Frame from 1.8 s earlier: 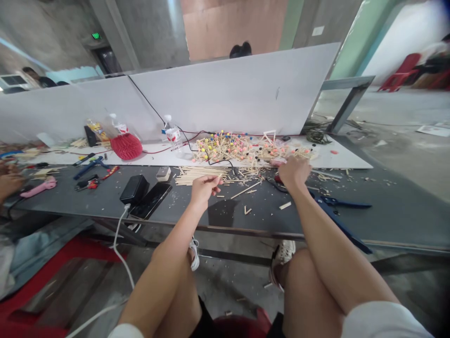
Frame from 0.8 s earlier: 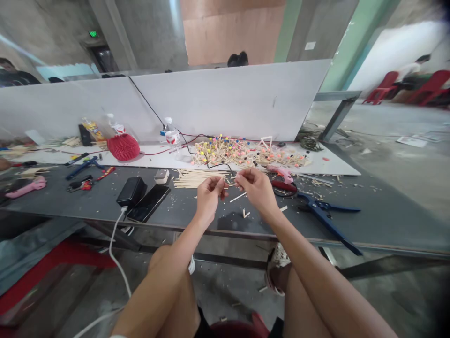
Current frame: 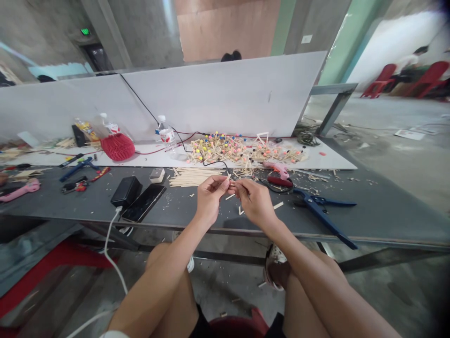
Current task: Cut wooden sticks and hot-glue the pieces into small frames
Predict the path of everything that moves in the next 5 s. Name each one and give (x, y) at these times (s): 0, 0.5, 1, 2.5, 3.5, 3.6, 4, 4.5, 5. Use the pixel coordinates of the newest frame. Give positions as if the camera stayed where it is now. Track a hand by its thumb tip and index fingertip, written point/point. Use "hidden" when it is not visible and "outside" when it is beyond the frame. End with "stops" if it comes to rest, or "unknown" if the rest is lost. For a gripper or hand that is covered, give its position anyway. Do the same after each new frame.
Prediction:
V-shaped wooden stick piece: (229, 177) (228, 177) (233, 177) (232, 180) (228, 179) (228, 180) (229, 180) (230, 181) (242, 191)
V-shaped wooden stick piece: (240, 211) (240, 211) (240, 211) (240, 211) (243, 211) (243, 211) (240, 211) (250, 209) (254, 208)
left hand: (232, 182)/(227, 181) (230, 181)/(226, 179) (230, 182)/(226, 180) (232, 184)/(228, 182) (226, 182)/(222, 181) (227, 182)/(223, 181) (229, 183)/(225, 181) (230, 183)/(226, 182) (242, 192)/(238, 192)
right hand: (237, 184)/(232, 192) (238, 184)/(232, 187) (239, 181)/(235, 187) (236, 183)/(231, 190) (251, 211)/(239, 211) (249, 212)/(242, 210) (243, 217)/(242, 213) (250, 211)/(248, 208) (254, 198)/(251, 200)

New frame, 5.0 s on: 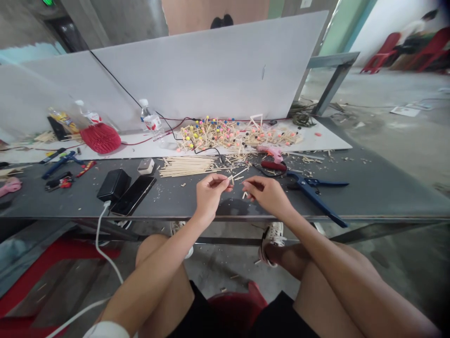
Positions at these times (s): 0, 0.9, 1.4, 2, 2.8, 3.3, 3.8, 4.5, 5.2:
V-shaped wooden stick piece: (231, 178) (239, 203) (238, 203) (239, 203) (238, 203) (238, 203) (239, 203) (239, 203) (238, 198)
left hand: (232, 179)/(228, 179) (235, 207)/(236, 203) (234, 206)/(238, 206) (235, 206)/(239, 206) (234, 207)/(239, 205) (235, 206)/(240, 206) (234, 206)/(240, 207) (232, 207)/(236, 204) (232, 202)/(237, 198)
right hand: (244, 184)/(242, 187) (245, 205)/(246, 209) (246, 208)/(239, 207) (244, 207)/(238, 208) (245, 207)/(238, 205) (244, 207)/(237, 206) (244, 207)/(237, 206) (248, 209)/(241, 204) (247, 203)/(241, 199)

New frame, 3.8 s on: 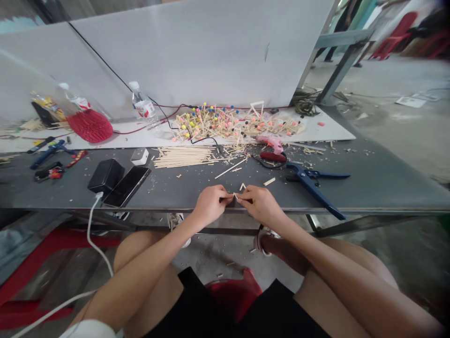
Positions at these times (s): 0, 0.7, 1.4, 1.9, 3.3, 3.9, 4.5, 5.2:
V-shaped wooden stick piece: (235, 195) (235, 195) (235, 189) stops
left hand: (230, 199)/(236, 199) (228, 199)/(233, 197) (228, 194)/(233, 190) (229, 192)/(235, 190) (228, 192)/(235, 188) (228, 191)/(234, 188) (228, 191)/(235, 189) (226, 193)/(230, 194)
right hand: (240, 199)/(233, 199) (244, 201)/(237, 197) (243, 195)/(237, 191) (242, 192)/(235, 189) (242, 191)/(235, 189) (242, 193)/(235, 192) (242, 196)/(234, 193) (243, 191)/(237, 189)

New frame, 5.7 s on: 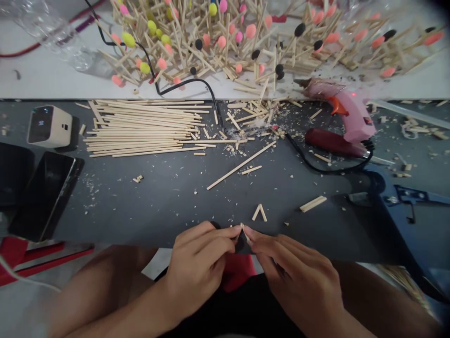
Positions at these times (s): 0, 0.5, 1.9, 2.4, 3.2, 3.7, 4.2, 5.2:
left hand: (224, 240)/(235, 254) (231, 239)/(231, 262) (233, 239)/(247, 234) (235, 242)/(246, 237) (226, 245)/(231, 248) (221, 235)/(221, 242) (218, 239)/(218, 247) (221, 235)/(221, 243)
right hand: (257, 244)/(248, 250) (257, 245)/(248, 258) (259, 248)/(244, 234) (258, 245)/(243, 237) (270, 246)/(262, 249) (249, 228)/(257, 235) (240, 229)/(257, 234) (241, 227)/(259, 231)

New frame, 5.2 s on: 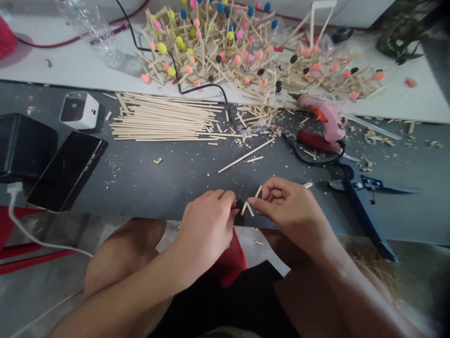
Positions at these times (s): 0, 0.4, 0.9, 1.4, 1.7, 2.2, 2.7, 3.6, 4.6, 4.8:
V-shaped wooden stick piece: (247, 207) (247, 207) (249, 205) (249, 206) (249, 206) (249, 206) (246, 207) (255, 195) (246, 182) (248, 183)
left hand: (230, 207)/(231, 213) (230, 208)/(230, 214) (237, 212)/(233, 216) (238, 213)/(233, 215) (238, 213)/(233, 216) (239, 213)/(233, 215) (237, 210)/(234, 214) (255, 197)/(248, 213) (248, 188)/(242, 204) (249, 187)/(243, 203)
right hand: (248, 199)/(262, 203) (248, 200)/(261, 203) (248, 199)/(261, 202) (251, 199)/(262, 203) (260, 192)/(259, 194) (289, 179)/(291, 187) (310, 172)/(308, 165) (273, 191)/(268, 200) (271, 190)/(263, 194) (295, 178)/(275, 182)

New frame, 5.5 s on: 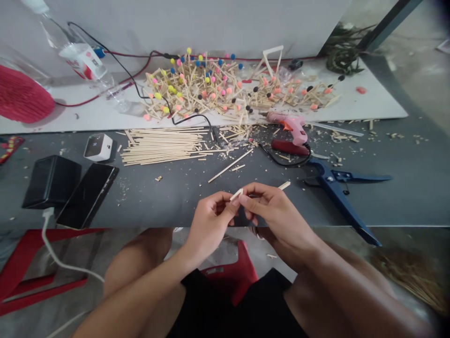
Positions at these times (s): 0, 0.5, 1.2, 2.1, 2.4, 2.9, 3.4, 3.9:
V-shaped wooden stick piece: (237, 194) (249, 206) (241, 206) (233, 201) (235, 212) (235, 212) (235, 209) (235, 213)
left hand: (241, 199)/(242, 206) (234, 203)/(235, 205) (223, 192)/(229, 191) (209, 179)/(207, 187) (196, 184)/(199, 182) (228, 217)/(232, 216) (227, 217)/(236, 211) (228, 219)/(235, 212)
right hand: (241, 195)/(238, 199) (253, 207)/(253, 212) (258, 214)/(256, 212) (234, 204)/(235, 202) (239, 211)/(244, 218) (244, 216)/(235, 212) (243, 215)/(235, 210) (246, 219)/(239, 209)

